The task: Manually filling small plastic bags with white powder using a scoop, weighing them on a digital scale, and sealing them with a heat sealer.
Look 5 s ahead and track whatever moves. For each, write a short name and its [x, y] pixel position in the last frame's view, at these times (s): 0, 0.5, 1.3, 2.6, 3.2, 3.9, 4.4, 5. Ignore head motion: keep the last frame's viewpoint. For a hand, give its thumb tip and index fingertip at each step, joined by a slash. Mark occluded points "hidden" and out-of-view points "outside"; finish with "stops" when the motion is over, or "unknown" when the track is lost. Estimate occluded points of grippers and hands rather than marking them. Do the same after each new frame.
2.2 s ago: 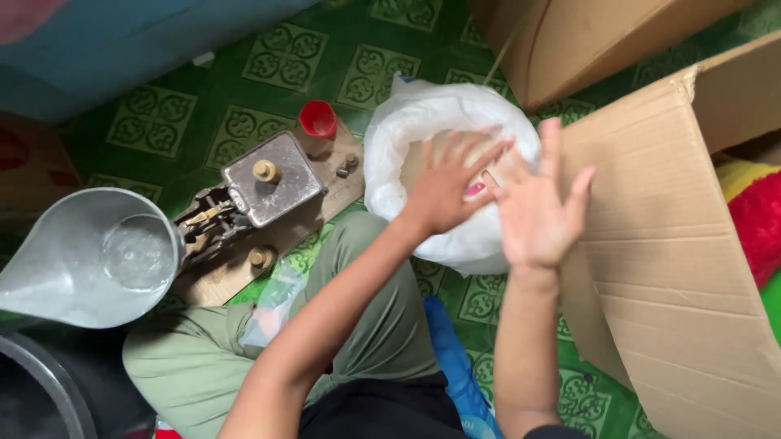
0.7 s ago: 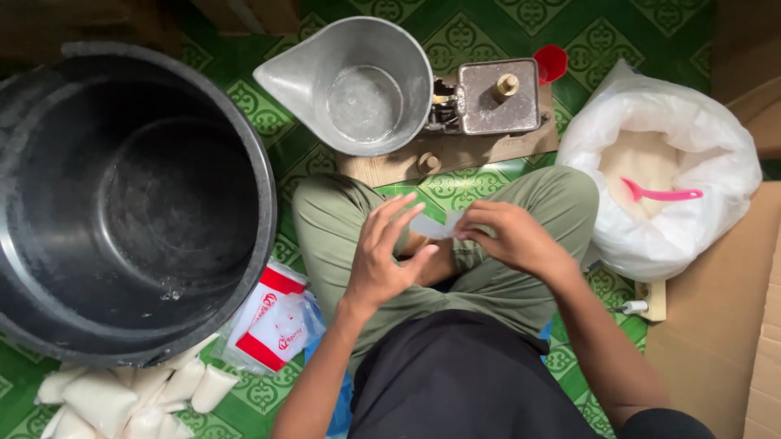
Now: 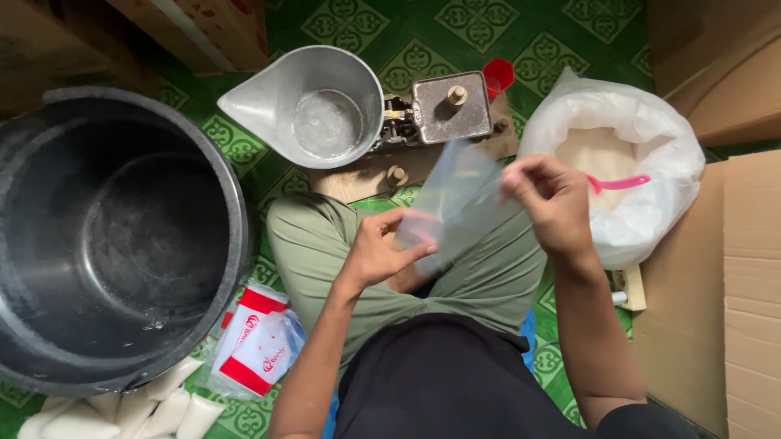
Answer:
small clear plastic bag: [456, 202] [500, 205] [467, 197] [536, 152] [538, 142] [517, 139] stops
pink plastic scoop: [614, 184] [614, 184] [614, 184] [607, 182] [592, 182] [626, 201] [622, 196] [602, 165]
left hand: [437, 252]/[431, 222] [445, 250]/[439, 234] [531, 192]/[519, 178] [562, 168]/[586, 148] [573, 162]/[598, 147] [575, 145]/[592, 131] [583, 140]/[599, 122] [587, 144]/[600, 118]
right hand: [506, 175]/[506, 177] [586, 154]/[585, 157] [537, 205]/[536, 190] [632, 172]/[634, 169] [626, 171]/[625, 169] [706, 211]/[686, 207] [709, 198]/[689, 194] [655, 140]/[650, 142]

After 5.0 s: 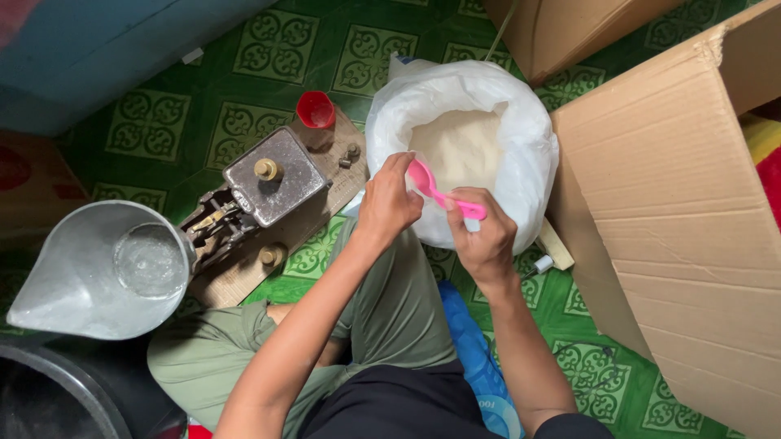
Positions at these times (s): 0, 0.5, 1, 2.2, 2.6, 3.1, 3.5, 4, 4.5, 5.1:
small clear plastic bag: [358, 205] [341, 211] [361, 207] [420, 184] [412, 188] [408, 196] [404, 196] [395, 199] [413, 188] [423, 180]
pink plastic scoop: [442, 199] [514, 179] [490, 178] [514, 182] [508, 192] [439, 207] [529, 184] [459, 162] [485, 159] [516, 184]
left hand: [409, 195]/[412, 155] [386, 203]/[399, 161] [396, 219]/[406, 214] [418, 194]/[417, 153] [418, 201]/[417, 159] [420, 212]/[415, 165] [408, 215]/[404, 167] [397, 227]/[391, 178] [418, 209]/[413, 163] [429, 197]/[420, 155]
right hand: [447, 196]/[447, 197] [576, 187]/[565, 181] [498, 179]/[496, 175] [572, 197]/[555, 190] [576, 202]/[558, 197] [437, 218]/[435, 217] [593, 199]/[575, 194] [464, 170]/[464, 163] [521, 162]/[514, 162] [584, 202]/[563, 195]

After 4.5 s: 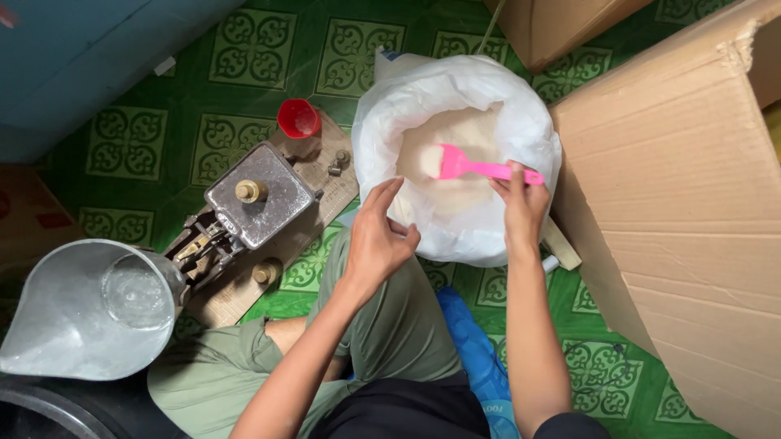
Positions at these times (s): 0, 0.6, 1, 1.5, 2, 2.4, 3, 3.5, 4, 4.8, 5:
small clear plastic bag: [403, 207] [414, 198] [412, 199] [397, 201] [394, 210] [399, 207] [408, 198] [408, 198] [394, 200] [328, 334] [291, 404]
pink plastic scoop: [480, 168] [513, 195] [488, 205] [491, 214] [474, 167] [471, 160] [513, 189] [487, 208] [521, 196] [462, 178] [462, 178]
left hand: [409, 231]/[401, 180] [421, 216]/[409, 169] [422, 220]/[412, 170] [410, 224]/[396, 172] [400, 240]/[387, 188] [408, 236]/[396, 184] [419, 219]/[405, 171] [419, 220]/[407, 170] [403, 224]/[390, 171] outside/[216, 386] outside
right hand: [519, 165]/[511, 164] [589, 209]/[566, 201] [545, 208]/[525, 206] [544, 221]/[525, 220] [482, 167]/[476, 161] [501, 151]/[495, 151] [586, 198]/[564, 190] [533, 209]/[513, 208] [593, 203]/[562, 200] [392, 253]/[378, 227] [329, 292]/[315, 283]

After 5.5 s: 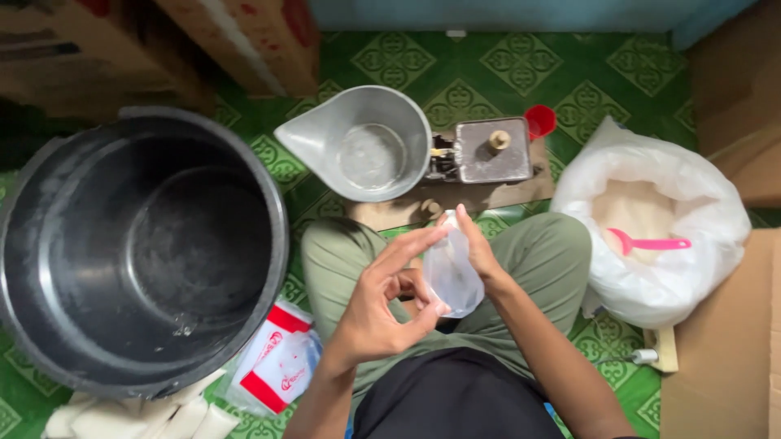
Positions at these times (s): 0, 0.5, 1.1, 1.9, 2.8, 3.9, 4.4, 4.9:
small clear plastic bag: [453, 268] [391, 261] [400, 251] [377, 192] [370, 128] [406, 144] stops
left hand: [439, 312]/[447, 231] [388, 285]/[394, 212] [384, 278]/[386, 199] [345, 225]/[358, 221] [356, 143]/[355, 104] [412, 166]/[404, 127] [412, 163]/[402, 128] [410, 162]/[395, 129]
right hand: [462, 211]/[440, 230] [443, 176]/[415, 171] [399, 274]/[394, 211] [413, 185]/[404, 175] [392, 115]/[389, 109] [423, 142]/[423, 130] [429, 130]/[425, 122] [428, 143]/[429, 135]

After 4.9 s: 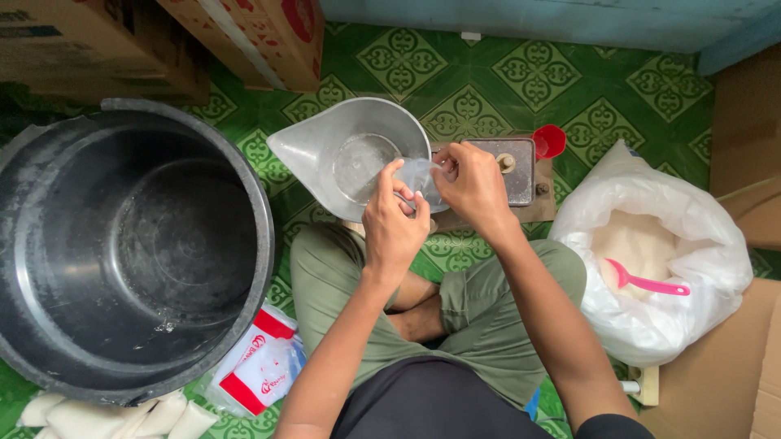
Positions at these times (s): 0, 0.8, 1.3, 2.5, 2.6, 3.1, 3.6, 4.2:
left hand: [416, 199]/[403, 162] [416, 198]/[399, 167] [420, 206]/[398, 168] [426, 214]/[416, 200] [429, 220]/[421, 202] [420, 226]/[403, 211] [524, 327]/[533, 300] [590, 270]/[597, 262]
right hand: [437, 176]/[439, 167] [444, 174]/[447, 166] [433, 164]/[437, 160] [447, 183]/[453, 161] [442, 176]/[451, 149] [447, 166]/[449, 163] [493, 262]/[500, 217] [621, 321]/[680, 288]

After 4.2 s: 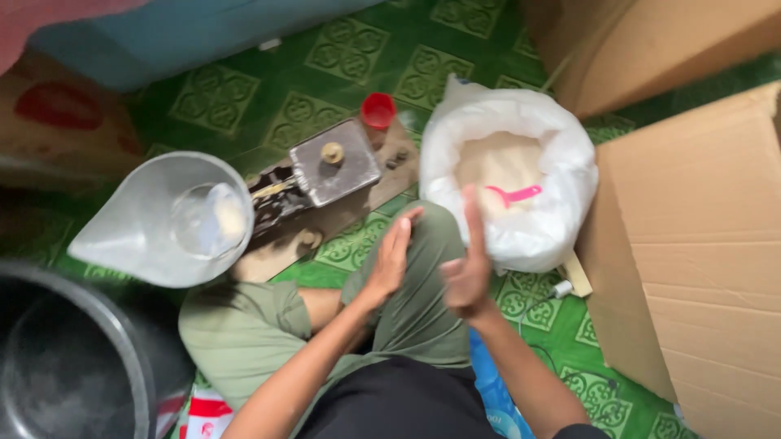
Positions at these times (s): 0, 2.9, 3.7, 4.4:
pink plastic scoop: [515, 195] [503, 179] [331, 212] [273, 211]
left hand: [406, 221]/[421, 208] [330, 406]/[277, 399] [347, 392]/[289, 391] [344, 392]/[290, 392]
right hand: [446, 254]/[469, 200] [579, 195]/[571, 183] [364, 210]/[359, 197] [269, 211]/[267, 195]

